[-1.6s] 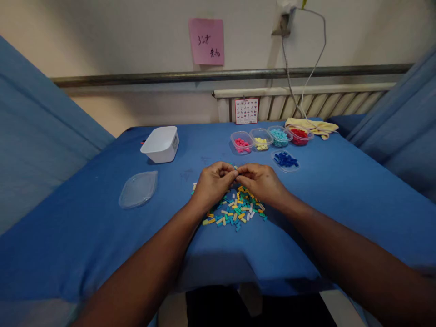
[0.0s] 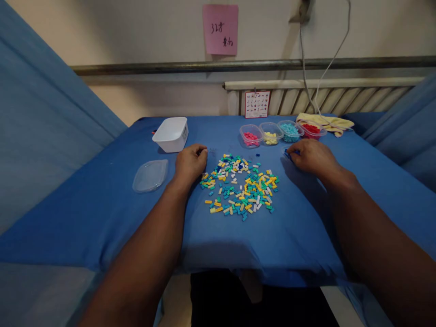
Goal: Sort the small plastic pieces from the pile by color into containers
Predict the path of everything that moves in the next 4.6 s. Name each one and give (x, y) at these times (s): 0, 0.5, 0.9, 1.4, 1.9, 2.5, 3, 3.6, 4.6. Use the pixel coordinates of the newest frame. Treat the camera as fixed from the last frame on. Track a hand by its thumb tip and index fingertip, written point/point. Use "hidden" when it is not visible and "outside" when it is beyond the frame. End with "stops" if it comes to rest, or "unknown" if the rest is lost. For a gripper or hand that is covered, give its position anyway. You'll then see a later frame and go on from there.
left hand: (206, 151)/(208, 150) (214, 161)/(217, 160) (219, 171)/(224, 171) (215, 173)/(224, 169) (216, 174)/(219, 174) (249, 162)/(242, 161) (226, 173)/(236, 174) (221, 169)/(234, 165) (228, 167)/(239, 160)
right hand: (290, 154)/(285, 152) (270, 160)/(260, 160) (291, 152)/(286, 148) (259, 167)/(252, 166) (260, 163)/(255, 161) (246, 165)/(242, 163) (295, 150)/(290, 147) (249, 172)/(236, 168) (248, 176)/(241, 170)

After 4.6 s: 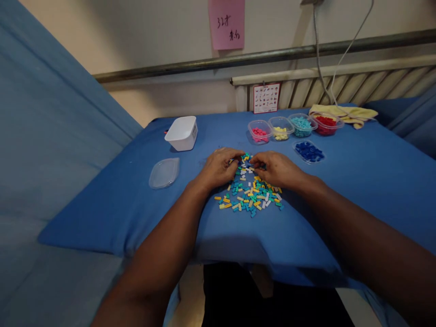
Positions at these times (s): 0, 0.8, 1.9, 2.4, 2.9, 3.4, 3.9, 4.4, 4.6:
left hand: (237, 163)/(247, 155) (252, 171)/(257, 169) (257, 163)/(255, 159) (257, 164)/(253, 160) (255, 159)/(259, 153) (239, 154)/(247, 150) (240, 161)/(243, 161) (256, 159)/(257, 156) (257, 162)/(257, 158)
right hand: (256, 171)/(250, 165) (263, 160)/(257, 157) (254, 161)/(254, 158) (254, 162)/(255, 159) (258, 156)/(258, 154) (274, 147)/(272, 143) (267, 157)/(263, 153) (254, 162)/(256, 156) (253, 164)/(258, 156)

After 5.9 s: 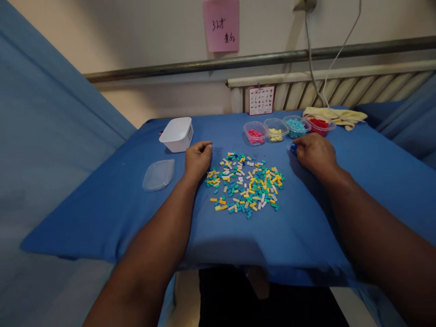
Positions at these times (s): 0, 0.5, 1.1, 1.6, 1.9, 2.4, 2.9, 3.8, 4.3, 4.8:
left hand: (211, 146)/(213, 143) (229, 161)/(232, 162) (235, 156)/(235, 154) (247, 161)/(245, 157) (249, 161)/(245, 158) (248, 162)/(245, 161) (234, 152)/(235, 146) (214, 148)/(217, 146) (214, 149)/(217, 145) (212, 147)/(213, 145)
right hand: (300, 146)/(294, 143) (246, 165)/(244, 164) (249, 159)/(246, 158) (246, 160)/(246, 155) (246, 161)/(246, 156) (247, 163)/(244, 160) (279, 148)/(273, 142) (238, 158)/(232, 156) (290, 148)/(283, 145) (312, 144)/(309, 138)

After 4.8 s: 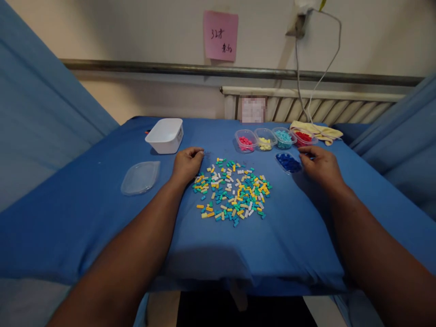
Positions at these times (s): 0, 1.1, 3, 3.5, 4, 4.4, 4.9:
clear lid holding dark blue pieces: (289, 163) (310, 159) (314, 162) stops
clear plastic lid: hidden hidden hidden hidden hidden (273, 167) (281, 163)
pile of mixed colored plastic pieces: (233, 191) (233, 191) (233, 191) (233, 191) (233, 191) (233, 191) (230, 182)
right hand: (299, 156)/(296, 151) (303, 163)/(312, 154) (267, 169)/(264, 162) (267, 169)/(265, 160) (268, 166)/(266, 157) (277, 164)/(266, 153) (286, 161)/(285, 150)

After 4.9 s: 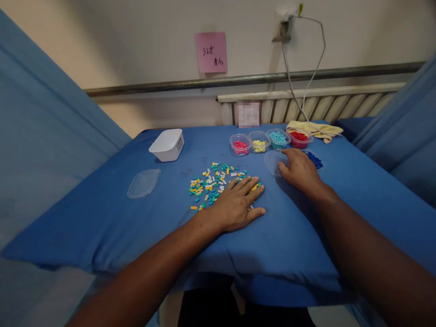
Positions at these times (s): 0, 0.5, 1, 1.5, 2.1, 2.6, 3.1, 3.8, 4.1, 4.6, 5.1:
left hand: (266, 213)/(263, 189) (235, 216)/(231, 187) (218, 186)/(216, 173) (209, 161)/(209, 158) (194, 156)/(204, 160) (198, 158)/(206, 166) (199, 157)/(204, 167) (202, 159)/(201, 171) (204, 161)/(206, 168) stops
right hand: (279, 162)/(279, 150) (235, 208)/(232, 183) (224, 220)/(219, 189) (223, 225)/(218, 193) (208, 215)/(208, 187) (202, 240)/(201, 202) (252, 200)/(247, 189) (247, 208)/(241, 209) (248, 214)/(246, 215) (248, 215)/(246, 217) (242, 219)/(247, 226)

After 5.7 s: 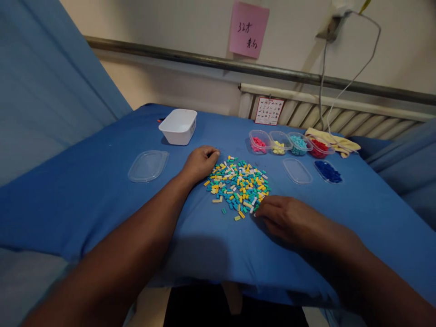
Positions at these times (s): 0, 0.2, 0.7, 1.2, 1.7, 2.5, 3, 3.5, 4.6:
right hand: (267, 215)/(260, 219) (292, 179)/(284, 176) (279, 192)/(272, 192) (275, 207)/(270, 207) (263, 205)/(258, 206) (294, 170)/(290, 166) (247, 212)/(240, 214) (263, 206)/(251, 203) (260, 212)/(260, 214)

